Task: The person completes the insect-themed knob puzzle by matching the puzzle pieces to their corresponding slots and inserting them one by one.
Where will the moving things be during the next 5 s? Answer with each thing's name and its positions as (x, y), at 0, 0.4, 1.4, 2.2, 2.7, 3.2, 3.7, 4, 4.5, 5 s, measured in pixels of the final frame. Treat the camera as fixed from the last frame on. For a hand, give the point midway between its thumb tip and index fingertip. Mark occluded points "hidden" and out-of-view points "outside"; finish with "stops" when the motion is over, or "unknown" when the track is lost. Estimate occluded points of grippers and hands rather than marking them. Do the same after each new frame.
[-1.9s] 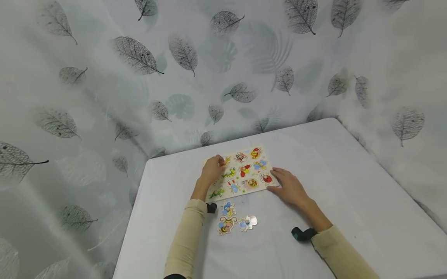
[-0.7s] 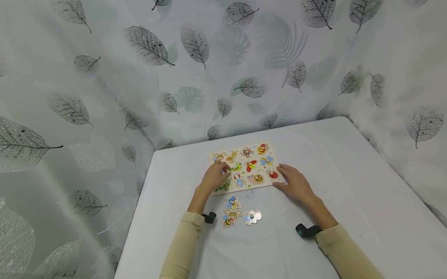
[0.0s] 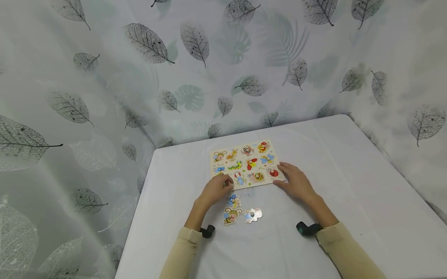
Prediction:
blue fly puzzle piece: (233, 201) (233, 201) (236, 202) (230, 193) (222, 185) (220, 177) (220, 175) (221, 175) (221, 171) (221, 170)
left hand: (234, 186) (236, 196) (236, 201) (230, 194) (222, 186) (218, 178) (220, 176) (221, 175) stops

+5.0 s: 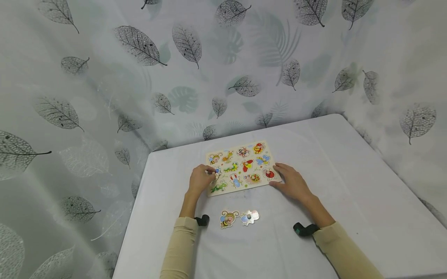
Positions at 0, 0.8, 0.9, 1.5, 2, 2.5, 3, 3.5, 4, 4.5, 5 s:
striped bee puzzle piece: (228, 219) (228, 219) (228, 219) (228, 219) (228, 219) (228, 219) (229, 217) (229, 218) (229, 218) (226, 214) (220, 207)
left hand: (217, 174) (218, 173) (218, 173) (217, 174) (214, 181) (219, 195) (231, 219) (230, 220) (229, 219) (225, 215) (221, 208)

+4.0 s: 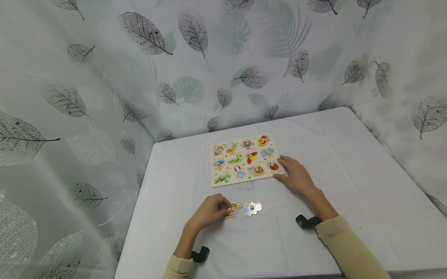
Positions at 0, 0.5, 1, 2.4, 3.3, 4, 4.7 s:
striped bee puzzle piece: (233, 209) (229, 206) (224, 198) (216, 171) (216, 159) (217, 155) (218, 153)
left hand: (232, 210) (229, 207) (224, 199) (217, 172) (215, 161) (216, 156) (217, 153)

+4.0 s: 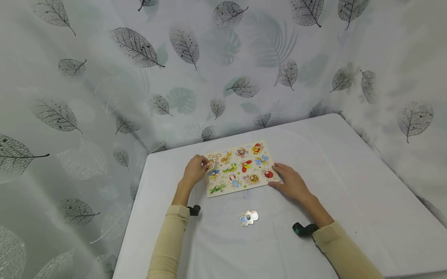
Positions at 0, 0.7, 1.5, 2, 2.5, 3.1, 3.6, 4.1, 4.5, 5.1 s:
left hand: (210, 165) (212, 161) (214, 160) (214, 160) (215, 159) (214, 161) (213, 161) (214, 165) (221, 171) (225, 178)

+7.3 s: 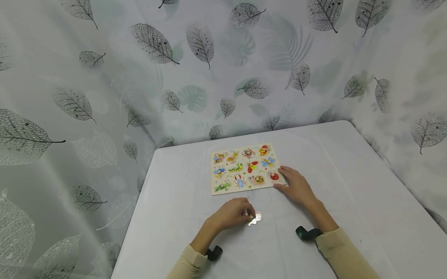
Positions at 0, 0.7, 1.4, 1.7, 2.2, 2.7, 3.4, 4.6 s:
blue beetle puzzle piece with red horns: (254, 219) (252, 212) (244, 197) (244, 196) (242, 187) (241, 183) (242, 182) hidden
left hand: (255, 219) (252, 211) (242, 197) (242, 195) (240, 189) (241, 184) (241, 181) unknown

